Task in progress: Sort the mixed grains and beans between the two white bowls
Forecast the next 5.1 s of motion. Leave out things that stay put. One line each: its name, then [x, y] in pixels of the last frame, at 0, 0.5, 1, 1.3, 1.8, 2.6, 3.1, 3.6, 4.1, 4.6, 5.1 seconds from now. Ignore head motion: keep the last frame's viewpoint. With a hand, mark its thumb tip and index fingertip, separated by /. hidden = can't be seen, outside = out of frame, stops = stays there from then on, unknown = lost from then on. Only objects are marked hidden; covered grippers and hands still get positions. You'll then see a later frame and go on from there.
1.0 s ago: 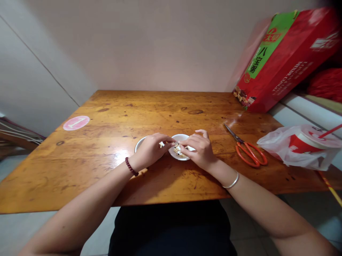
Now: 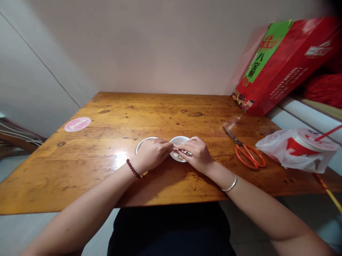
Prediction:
left hand: [173, 149]/[169, 151] [173, 148]/[165, 151] [175, 149]/[168, 153] [176, 150]/[168, 153] [176, 151]/[169, 154] [176, 148]/[174, 146] [176, 146]/[176, 143] [178, 146]/[173, 144] [174, 145]/[175, 144] [174, 148]/[177, 148] [152, 155]/[159, 144]
right hand: [176, 149]/[175, 148] [176, 151]/[174, 147] [176, 150]/[174, 149] [175, 150]/[175, 151] [175, 151]/[176, 152] [179, 147]/[175, 147] [181, 146]/[178, 148] [181, 147]/[178, 148] [178, 147]/[176, 147] [176, 149]/[174, 148] [180, 143]/[182, 137]

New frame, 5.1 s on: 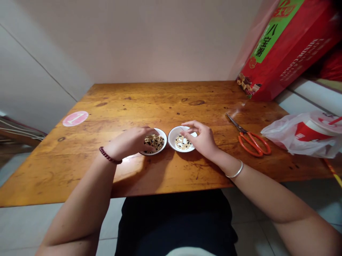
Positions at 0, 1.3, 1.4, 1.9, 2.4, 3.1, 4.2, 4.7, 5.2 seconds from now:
small pinch of grains: hidden hidden hidden hidden hidden [167, 134] [176, 138] [176, 137] [178, 135]
left hand: [152, 147]/[159, 135] [156, 140]/[157, 141] [157, 138]/[156, 141] [156, 139]/[158, 139] [159, 137]/[158, 141] [166, 134]/[165, 131] [177, 140]/[172, 135] [177, 140]/[173, 136] [174, 137]/[176, 137]
right hand: [180, 132]/[182, 126] [180, 134]/[179, 134] [180, 134]/[179, 135] [182, 131]/[181, 131] [182, 132]/[180, 131] [184, 133]/[184, 135] [179, 139]/[178, 140] [178, 139]/[178, 140] [178, 138]/[177, 135]

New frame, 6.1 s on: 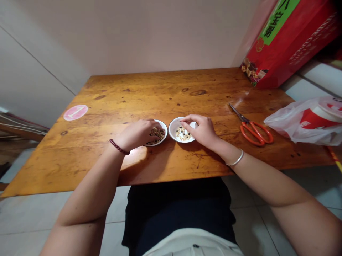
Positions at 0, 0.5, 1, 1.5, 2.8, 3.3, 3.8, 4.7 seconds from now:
small pinch of grains: hidden hidden [162, 128] [175, 127] [177, 127] stops
left hand: [156, 136]/[162, 129] [158, 130]/[157, 132] [158, 128]/[161, 127] [175, 127]/[169, 124] [180, 126]/[167, 121] [177, 128]/[170, 124] [174, 128]/[173, 125] [177, 129]/[172, 125]
right hand: [182, 123]/[180, 122] [182, 124]/[182, 126] [181, 126]/[181, 127] [180, 127]/[180, 129] stops

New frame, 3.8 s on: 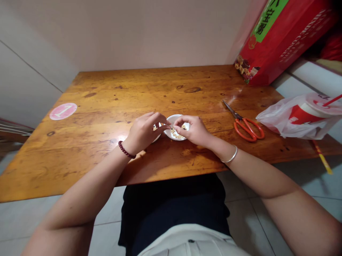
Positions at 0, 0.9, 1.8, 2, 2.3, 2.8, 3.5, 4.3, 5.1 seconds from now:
left hand: [168, 126]/[167, 124] [171, 128]/[167, 124] [173, 128]/[163, 123] [173, 127]/[163, 123] [174, 128]/[162, 122] [174, 129]/[165, 122] [174, 129]/[166, 122] [171, 125]/[162, 118] [175, 125]/[165, 119]
right hand: [174, 128]/[174, 128] [173, 127]/[173, 128] [173, 127]/[174, 128] [172, 128]/[172, 128] [170, 129]/[171, 125] [170, 129]/[171, 122] [181, 113]/[178, 111] [173, 124]/[174, 121] [173, 128]/[173, 127]

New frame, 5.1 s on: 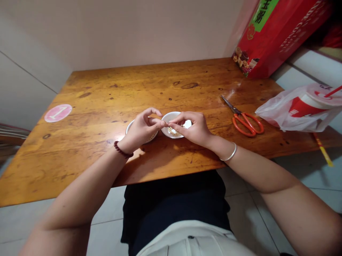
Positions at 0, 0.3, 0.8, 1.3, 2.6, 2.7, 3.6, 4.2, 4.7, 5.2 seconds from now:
left hand: [171, 123]/[161, 118] [171, 122]/[162, 119] [172, 123]/[161, 121] [173, 124]/[162, 121] [171, 125]/[164, 121] [171, 126]/[164, 121] [166, 124]/[161, 124] [163, 124]/[161, 123] [148, 125]/[150, 123] [149, 128]/[151, 128]

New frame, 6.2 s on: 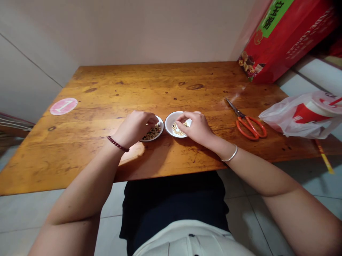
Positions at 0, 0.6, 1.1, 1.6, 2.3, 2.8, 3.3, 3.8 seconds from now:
small pinch of grains: [158, 123] [174, 123] [175, 124] [175, 124] [176, 123] [176, 123] stops
left hand: [151, 125]/[157, 124] [168, 125]/[172, 115] [173, 128]/[173, 113] [175, 127]/[171, 113] stops

